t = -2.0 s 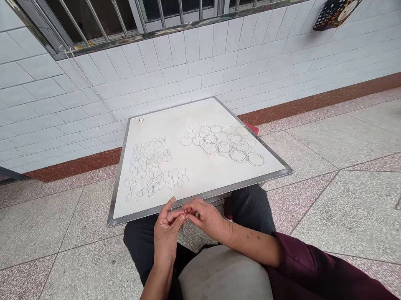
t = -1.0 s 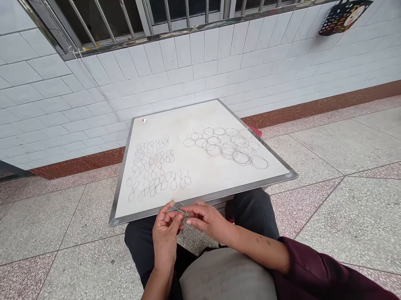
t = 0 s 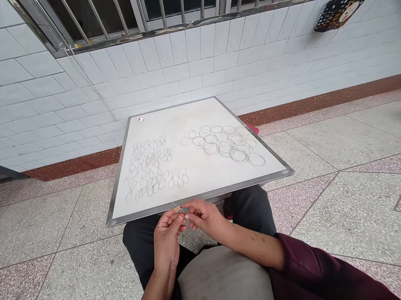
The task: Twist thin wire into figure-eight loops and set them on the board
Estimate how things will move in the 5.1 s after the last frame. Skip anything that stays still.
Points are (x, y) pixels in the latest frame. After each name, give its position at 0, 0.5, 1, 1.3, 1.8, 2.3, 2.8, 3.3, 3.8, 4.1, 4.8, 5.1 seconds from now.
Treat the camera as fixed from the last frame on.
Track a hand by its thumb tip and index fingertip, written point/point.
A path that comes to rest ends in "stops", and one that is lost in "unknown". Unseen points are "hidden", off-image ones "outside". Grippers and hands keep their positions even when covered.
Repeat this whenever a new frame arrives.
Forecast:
left hand: (184, 215)/(180, 209) (186, 216)/(178, 205) (182, 215)/(170, 200) (183, 216)/(170, 201) (181, 216)/(168, 201) (181, 216)/(167, 200) (185, 219)/(169, 198) (190, 220)/(179, 200) (189, 219)/(179, 200) (189, 220)/(182, 201) (185, 214)/(168, 198) (183, 213)/(168, 198)
right hand: (186, 217)/(181, 209) (189, 218)/(184, 215) (186, 221)/(184, 218) (187, 221)/(185, 218) (187, 221)/(187, 224) (192, 224)/(182, 225) (187, 219)/(180, 214) (188, 220)/(179, 213) (190, 220)/(185, 208) (190, 218)/(187, 209) (187, 211)/(185, 206) (185, 210)/(183, 209)

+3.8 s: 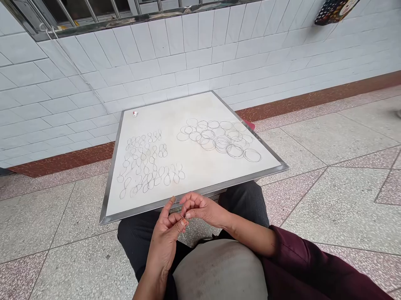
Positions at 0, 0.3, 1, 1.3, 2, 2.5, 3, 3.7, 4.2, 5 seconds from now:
thin wire loop: (184, 214) (184, 213) (180, 208) (178, 207) (180, 209) (183, 212) (183, 213) (178, 215) (179, 216) (176, 215)
left hand: (185, 217)/(175, 197) (185, 217)/(178, 198) (181, 211)/(164, 195) (179, 210)/(164, 195) (185, 213)/(168, 195) (186, 212)/(173, 195) (186, 214)/(166, 194) (178, 211)/(161, 195) (178, 212)/(162, 197) (174, 213)/(160, 196)
right hand: (186, 217)/(181, 205) (186, 216)/(183, 206) (183, 208)/(181, 203) (181, 207)/(179, 206) (184, 212)/(182, 212) (187, 210)/(186, 214) (184, 211)/(185, 215) (178, 224)/(176, 211) (179, 221)/(173, 215) (182, 218)/(172, 213)

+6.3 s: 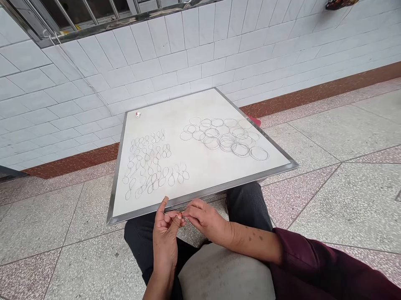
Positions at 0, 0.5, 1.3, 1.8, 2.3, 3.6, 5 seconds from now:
left hand: (178, 214)/(166, 198) (179, 216)/(170, 200) (181, 216)/(175, 202) (180, 216)/(167, 201) (178, 216)/(166, 202) (180, 215)/(171, 201) (182, 211)/(174, 205)
right hand: (188, 216)/(182, 219) (183, 224)/(178, 215) (182, 223)/(181, 215) (182, 222)/(178, 215) (184, 219)/(177, 215) (185, 221)/(184, 221) (185, 213)/(187, 216)

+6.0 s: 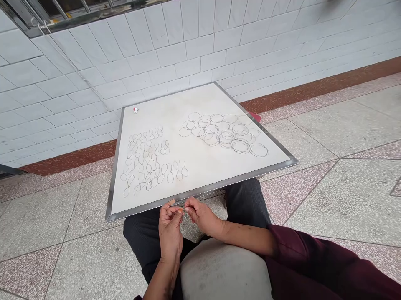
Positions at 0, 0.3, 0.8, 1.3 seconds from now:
left hand: (181, 208)/(173, 201) (181, 209)/(172, 200) (181, 212)/(170, 199) (181, 209)/(167, 193)

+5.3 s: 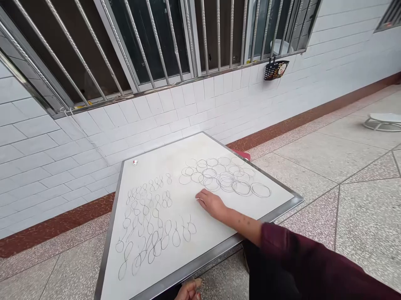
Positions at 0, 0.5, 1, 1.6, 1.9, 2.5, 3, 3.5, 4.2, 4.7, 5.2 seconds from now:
thin wire loop: (185, 179) (184, 180) (190, 189) (214, 272) (220, 285) (223, 290) (219, 295) outside outside outside outside
right hand: (200, 200)/(197, 200) (194, 187)/(189, 186) (192, 190)/(192, 191) (213, 254)/(206, 246) (218, 264)/(206, 260) (219, 274)/(216, 278) (219, 281)/(212, 284) (220, 285)/(216, 291) (225, 299)/outside (220, 273)/(220, 282) (220, 281)/(220, 286)

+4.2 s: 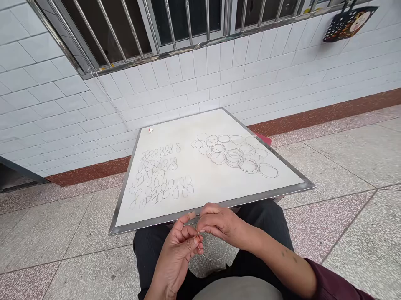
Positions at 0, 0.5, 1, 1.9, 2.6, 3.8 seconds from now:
thin wire loop: (207, 243) (207, 237) (207, 237) (202, 238) (195, 231) (200, 239)
left hand: (201, 234)/(195, 215) (196, 234)/(189, 212) (197, 234)/(193, 217) (196, 234)/(188, 215) (185, 227)/(173, 212) (201, 236)/(188, 218)
right hand: (201, 230)/(197, 234) (202, 215)/(200, 221) (200, 219)/(201, 224) (199, 223)/(201, 227) (210, 219)/(206, 227) (200, 239)/(197, 235)

